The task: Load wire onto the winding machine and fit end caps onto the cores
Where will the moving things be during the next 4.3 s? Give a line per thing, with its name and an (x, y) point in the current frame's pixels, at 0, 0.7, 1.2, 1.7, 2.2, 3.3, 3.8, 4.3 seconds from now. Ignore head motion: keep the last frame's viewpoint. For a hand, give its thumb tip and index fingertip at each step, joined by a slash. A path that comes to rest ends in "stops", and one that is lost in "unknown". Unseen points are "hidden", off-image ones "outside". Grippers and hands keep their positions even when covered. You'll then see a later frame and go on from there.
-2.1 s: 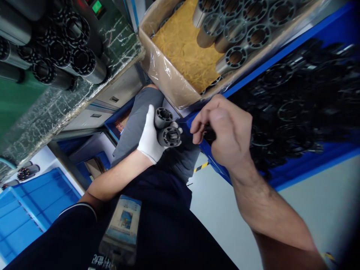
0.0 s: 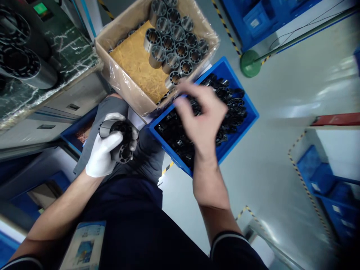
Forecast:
pair of steel stator cores: (117, 140) (121, 143) (125, 139) (128, 140) (125, 134) (130, 135) (124, 128) (117, 127)
black plastic end cap: (121, 133) (130, 130) (133, 127) (134, 129) (135, 123) (139, 125) (131, 117) (124, 114)
black plastic end cap: hidden (180, 140) (148, 146) (153, 138) (153, 147) (158, 148) (162, 131) (130, 137)
left hand: (124, 131)/(124, 120) (111, 116)/(129, 120) (115, 118)/(133, 118) (115, 120)/(133, 118) (120, 124)/(129, 119) (122, 122)/(133, 118) (129, 114)/(129, 108) (93, 99)/(121, 102)
right hand: (174, 109)/(174, 96) (142, 125)/(147, 113) (128, 143)/(132, 125) (134, 134)/(136, 123) (137, 134)/(134, 129) (134, 140)/(142, 128) (151, 124)/(141, 115) (136, 135)/(130, 131)

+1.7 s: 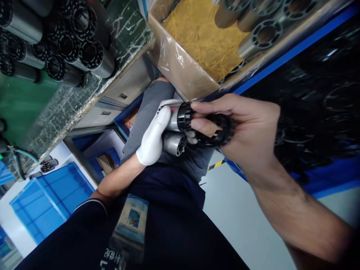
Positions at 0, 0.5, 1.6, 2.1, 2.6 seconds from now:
pair of steel stator cores: (175, 130) (173, 123) (178, 124) (171, 116) (164, 114)
black plastic end cap: (185, 117) (188, 109) (193, 112) (182, 102) (174, 98)
black plastic end cap: (215, 130) (214, 143) (220, 145) (231, 122) (179, 126)
left hand: (163, 106)/(183, 104) (169, 110)/(179, 104) (172, 108)/(184, 104) (181, 98)/(179, 91) (142, 82)/(171, 84)
right hand: (186, 123)/(192, 108) (189, 123)/(189, 116) (184, 130)/(198, 116) (211, 110)/(198, 97) (187, 125)/(182, 119)

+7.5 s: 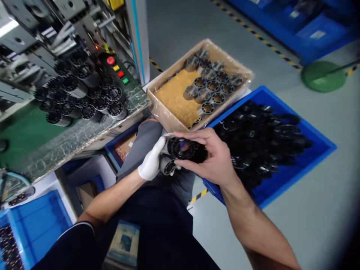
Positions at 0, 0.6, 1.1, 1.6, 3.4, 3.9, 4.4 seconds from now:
pair of steel stator cores: (169, 155) (168, 158) (166, 156) (170, 151) hidden (144, 165) (156, 173)
handful of black plastic end caps: (197, 153) (195, 154) (192, 154) (194, 158) (182, 157) (166, 190) (170, 187)
left hand: (164, 134)/(177, 136) (166, 140)/(179, 140) (168, 140)/(177, 140) (189, 156)/(174, 138) unknown
right hand: (173, 162)/(182, 135) (174, 160)/(180, 142) (169, 159)/(179, 141) (173, 164)/(184, 148) (164, 167)/(169, 146) (148, 199)/(150, 171) (220, 149)/(219, 147)

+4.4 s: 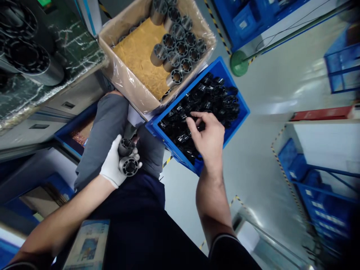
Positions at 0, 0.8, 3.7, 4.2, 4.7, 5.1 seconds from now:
pair of steel stator cores: (128, 157) (121, 161) outside outside outside outside
handful of black plastic end caps: (146, 171) (153, 162) hidden hidden hidden hidden
black plastic end cap: hidden (127, 153) outside outside hidden hidden
left hand: (122, 135)/(134, 144) (113, 137)/(129, 140) (15, 124)/outside outside outside (157, 62)/(169, 24)
right hand: (188, 120)/(187, 118) (128, 166)/(129, 143) unknown

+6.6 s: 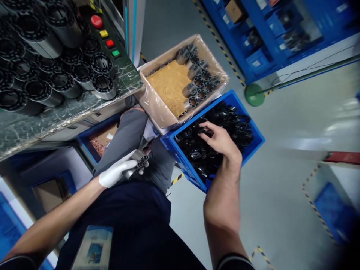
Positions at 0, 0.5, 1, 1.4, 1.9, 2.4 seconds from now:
pair of steel stator cores: (141, 160) (131, 166) (140, 160) (136, 161) (136, 158) (132, 156)
bunch of black plastic end caps: (207, 133) (220, 130) (166, 164) (157, 162) (157, 164) (152, 163)
left hand: (139, 161)/(145, 164) (135, 166)/(136, 167) (136, 142)/(151, 140) (135, 145)/(149, 142) (138, 148)/(149, 143) (144, 154)/(141, 143)
right hand: (198, 135)/(196, 127) (211, 132)/(213, 121) (154, 162)/(160, 148) (143, 162)/(151, 147) (141, 163)/(151, 148) (138, 162)/(142, 144)

